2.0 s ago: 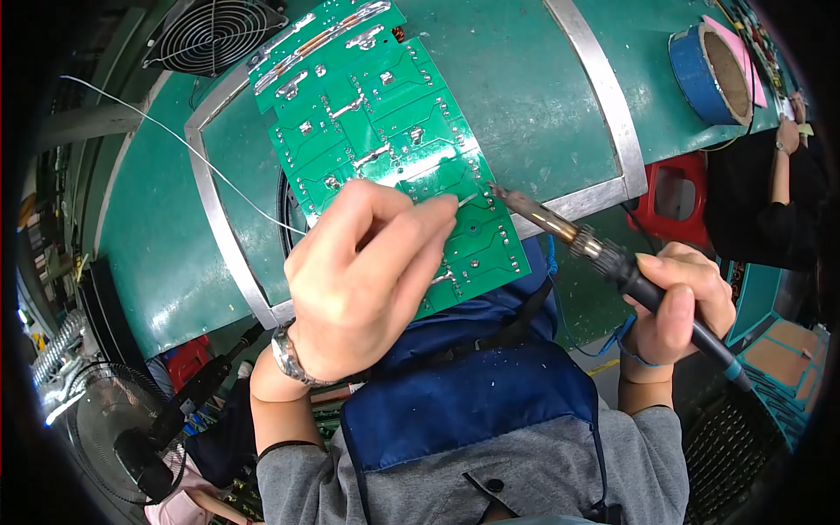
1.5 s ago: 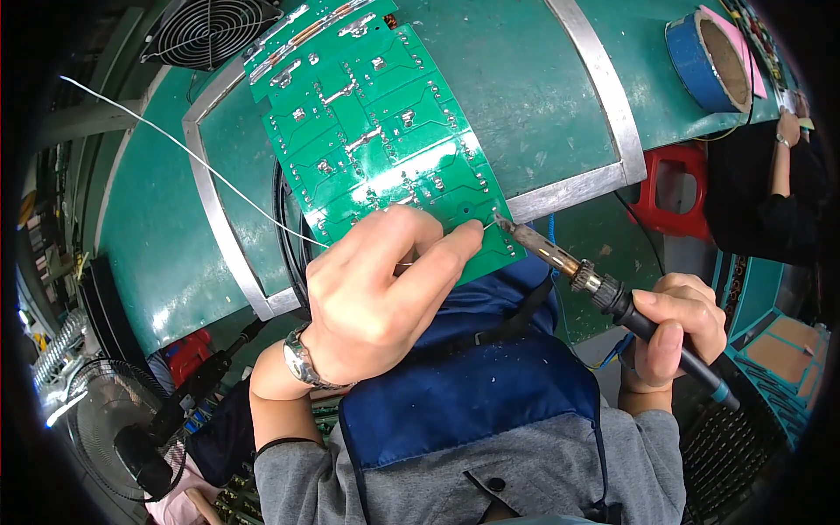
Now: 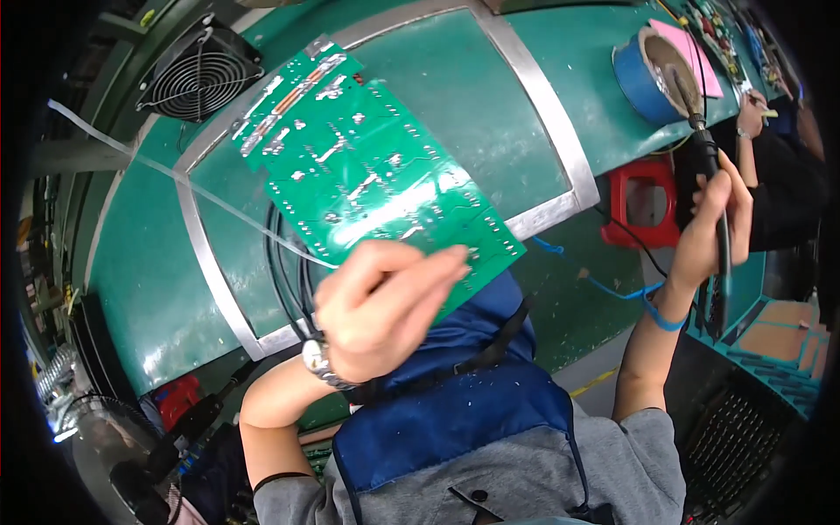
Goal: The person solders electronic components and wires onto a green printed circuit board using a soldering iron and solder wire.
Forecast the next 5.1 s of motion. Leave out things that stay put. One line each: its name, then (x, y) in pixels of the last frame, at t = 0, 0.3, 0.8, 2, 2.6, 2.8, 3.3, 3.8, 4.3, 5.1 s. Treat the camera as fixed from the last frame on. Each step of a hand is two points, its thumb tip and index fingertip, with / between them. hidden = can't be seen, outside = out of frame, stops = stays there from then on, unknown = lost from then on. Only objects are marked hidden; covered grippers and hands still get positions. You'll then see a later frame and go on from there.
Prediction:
soldering iron: (706, 157) hidden hidden (303, 229) (326, 268) (327, 278) (347, 307) (367, 339) (397, 362) (422, 386)
solder wire: (249, 220) hidden hidden (199, 240) (206, 244) (206, 245) (214, 243) (225, 264) (233, 270) (246, 286)
left hand: (442, 273)/(456, 253) (495, 282)/(493, 264) (413, 337)/(401, 330) (277, 218)/(269, 202) (291, 233)/(284, 218) (289, 234)/(280, 217) (305, 252)/(299, 233) (322, 272)/(318, 256) (337, 295)/(337, 276) (354, 314)/(358, 299)

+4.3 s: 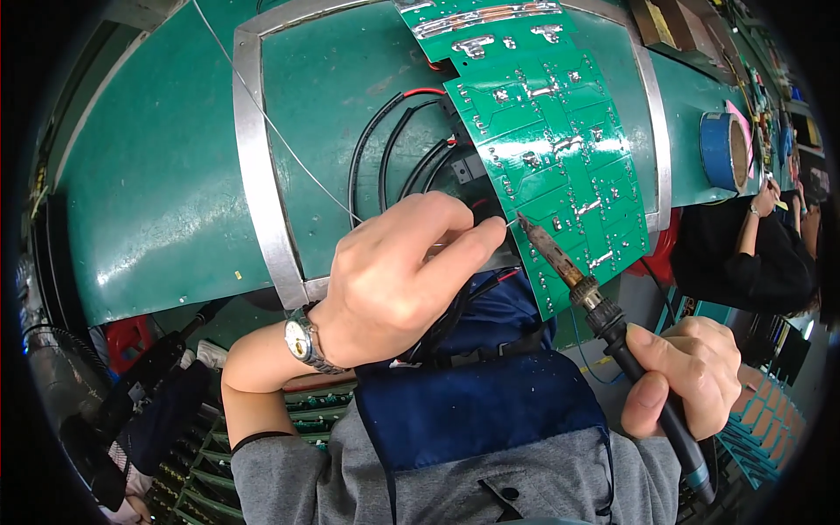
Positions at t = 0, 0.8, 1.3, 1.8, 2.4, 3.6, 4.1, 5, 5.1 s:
soldering iron: (610, 328) (607, 354) (613, 376) (631, 392) (645, 390) (620, 198) (604, 227) (618, 250) (613, 258)
solder wire: (312, 179) (325, 206) (333, 219) (348, 224) (346, 231) (284, 137) (295, 133) (308, 134) (312, 133)
left hand: (461, 245)/(494, 224) (469, 271)/(504, 256) (479, 298)/(508, 287) (493, 341)/(520, 332) (482, 297)/(505, 280) (419, 156)/(428, 131) (439, 165)/(453, 141) (447, 187)/(461, 168) (451, 189)/(465, 171)
right hand: (639, 370)/(643, 331) (628, 392)/(634, 357) (630, 414)/(639, 379) (645, 424)/(652, 394) (663, 444)/(670, 389) (674, 224)/(655, 188) (644, 258)/(636, 221) (667, 279)/(650, 239) (655, 289)/(645, 250)

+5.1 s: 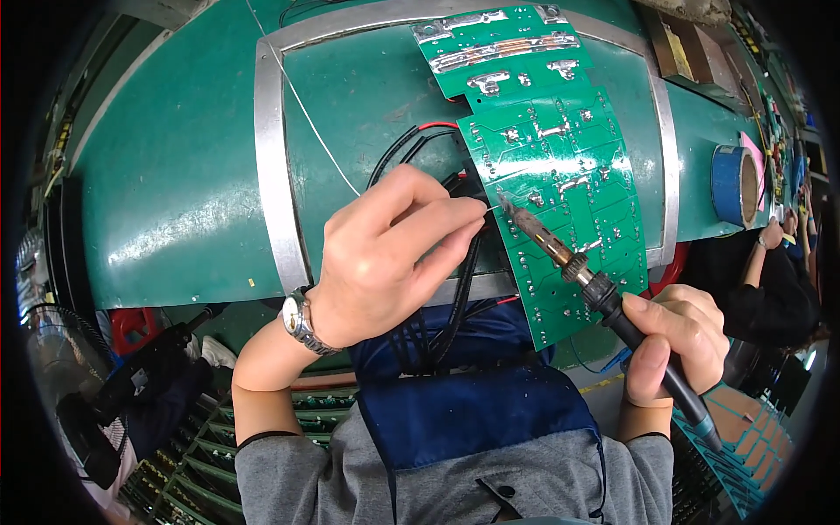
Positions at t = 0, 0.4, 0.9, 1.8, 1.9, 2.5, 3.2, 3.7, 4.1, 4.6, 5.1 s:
soldering iron: (606, 302) (623, 330) (601, 336) (626, 377) (625, 380) (603, 385) (599, 389) (605, 400) (612, 414) (600, 419) (654, 394)
solder wire: (329, 157) (327, 185) (341, 186) (325, 227) (329, 229) (340, 229) (342, 238) (348, 239) (352, 239) (364, 250) (344, 235)
left hand: (460, 220)/(474, 206) (458, 254)/(473, 233) (460, 260)/(492, 243) (458, 309)/(483, 300) (480, 354)/(500, 344) (486, 307)/(504, 295) (482, 320)/(497, 304) (490, 327)/(511, 318) (490, 353)/(514, 343) (496, 346)/(516, 339) (473, 333)/(486, 326)
right hand: (642, 336)/(639, 296) (660, 369)/(653, 325) (625, 383)/(629, 339) (655, 416)/(651, 375) (653, 417)/(650, 377) (615, 428)/(621, 389) (614, 427)/(619, 391) (625, 433)/(624, 402) (625, 460)/(631, 414) (615, 452)/(617, 423) (662, 444)/(675, 398)

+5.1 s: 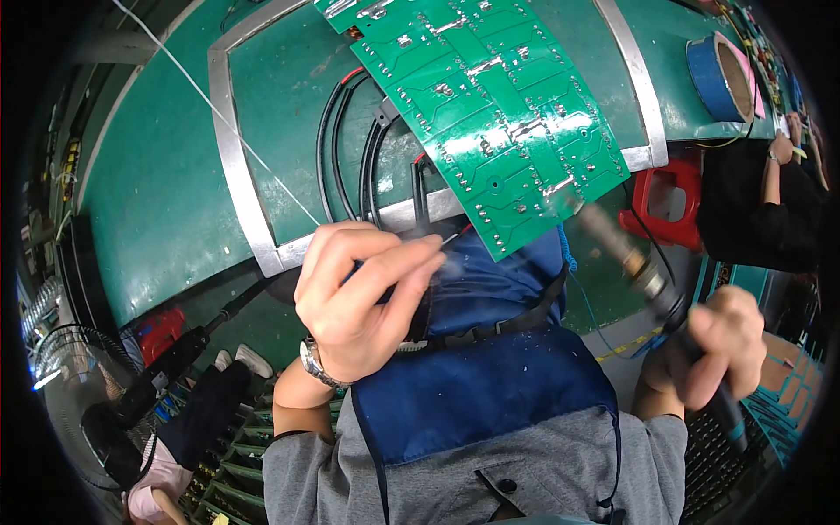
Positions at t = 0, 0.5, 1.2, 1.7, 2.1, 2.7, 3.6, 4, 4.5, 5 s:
soldering iron: (669, 306) (743, 138) (754, 125) (729, 146) (716, 154) (703, 217) (674, 210) (672, 207) (751, 164) (753, 156)
solder wire: (269, 171) (249, 165) (247, 137) (270, 128) (292, 154) (308, 163) (310, 157) (308, 156) (269, 149) (258, 135)
left hand: (429, 259)/(430, 241) (434, 247)/(432, 221) (445, 220)/(443, 192) (442, 205)/(448, 179) (459, 228)/(463, 201) (472, 252)/(486, 223) (474, 254)/(506, 226) (478, 252)/(509, 224) (450, 242)/(457, 211) (453, 238)/(461, 211)
right hand: (693, 375)/(699, 310) (736, 109)/(737, 104) (763, 139)/(762, 126) (759, 164)/(750, 143) (763, 178)/(738, 148) (764, 201)/(738, 195) (726, 182)/(704, 187) (727, 177)/(702, 187) (787, 183)/(769, 166) (754, 137)/(754, 133)

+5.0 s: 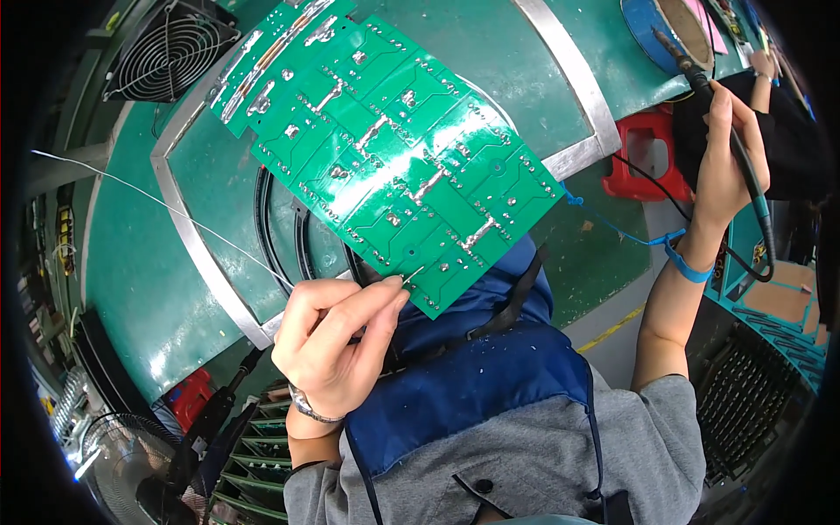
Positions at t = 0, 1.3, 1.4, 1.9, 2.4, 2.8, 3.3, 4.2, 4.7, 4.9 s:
green printed circuit board: (375, 140) (380, 155) (379, 153) (381, 144) (352, 145) (357, 151) (342, 158) (361, 168) stops
soldering iron: (722, 115) (584, 160) (575, 157) (579, 159) (563, 41) (551, 33) (555, 2) (652, 177) (641, 166) (640, 166)
solder wire: (214, 235) (109, 166) stops
left hand: (395, 298)/(389, 281) (210, 113)/(206, 108) (213, 102)/(210, 97) (224, 98)/(211, 81) (231, 243)/(213, 236) (285, 124)/(271, 50) (360, 116)/(329, 102) (345, 134)/(297, 116) (330, 139)/(295, 109) (330, 139)/(295, 109)
right hand: (719, 93)/(719, 87) (548, 210)/(572, 161) (543, 207)/(563, 161) (550, 190)/(569, 149) (514, 42)/(509, 5) (509, 48)/(500, 3) (498, 20)/outside (708, 220)/(681, 166) (688, 207)/(666, 152) (687, 204)/(667, 151)

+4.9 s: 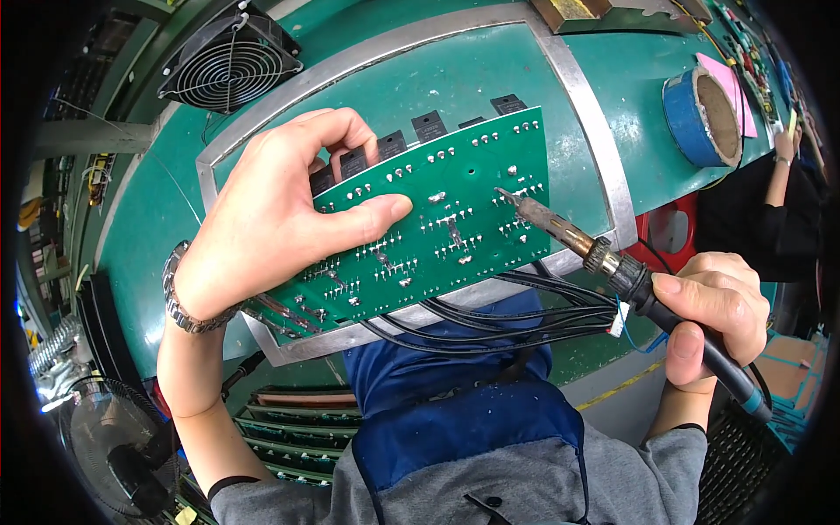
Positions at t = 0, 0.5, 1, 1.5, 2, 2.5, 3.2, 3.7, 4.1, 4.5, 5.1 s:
green printed circuit board: (404, 232) (403, 229) (401, 224) (396, 220) (397, 225) (388, 289) (410, 316) stops
soldering iron: (639, 289) (640, 292) (632, 293) (645, 285) (729, 160) (753, 170) (710, 227) (683, 29) hidden hidden hidden
left hand: (381, 208)/(352, 171) (385, 206)/(355, 169) (384, 204)/(353, 168) (390, 187)/(360, 165) (388, 202)/(342, 170) (389, 346)/(383, 312) (427, 374)/(456, 345) (426, 374)/(449, 354) (427, 371)/(454, 347) stops
right hand: (669, 327)/(666, 277) (666, 350)/(663, 286) (656, 346)/(657, 286) (669, 342)/(669, 271) (742, 167)/(733, 131) (751, 166)/(755, 142) (735, 263)/(725, 203) (712, 31)/(676, 18) (704, 128)/(674, 101) (536, 326)/(522, 316) (533, 329)/(517, 312)

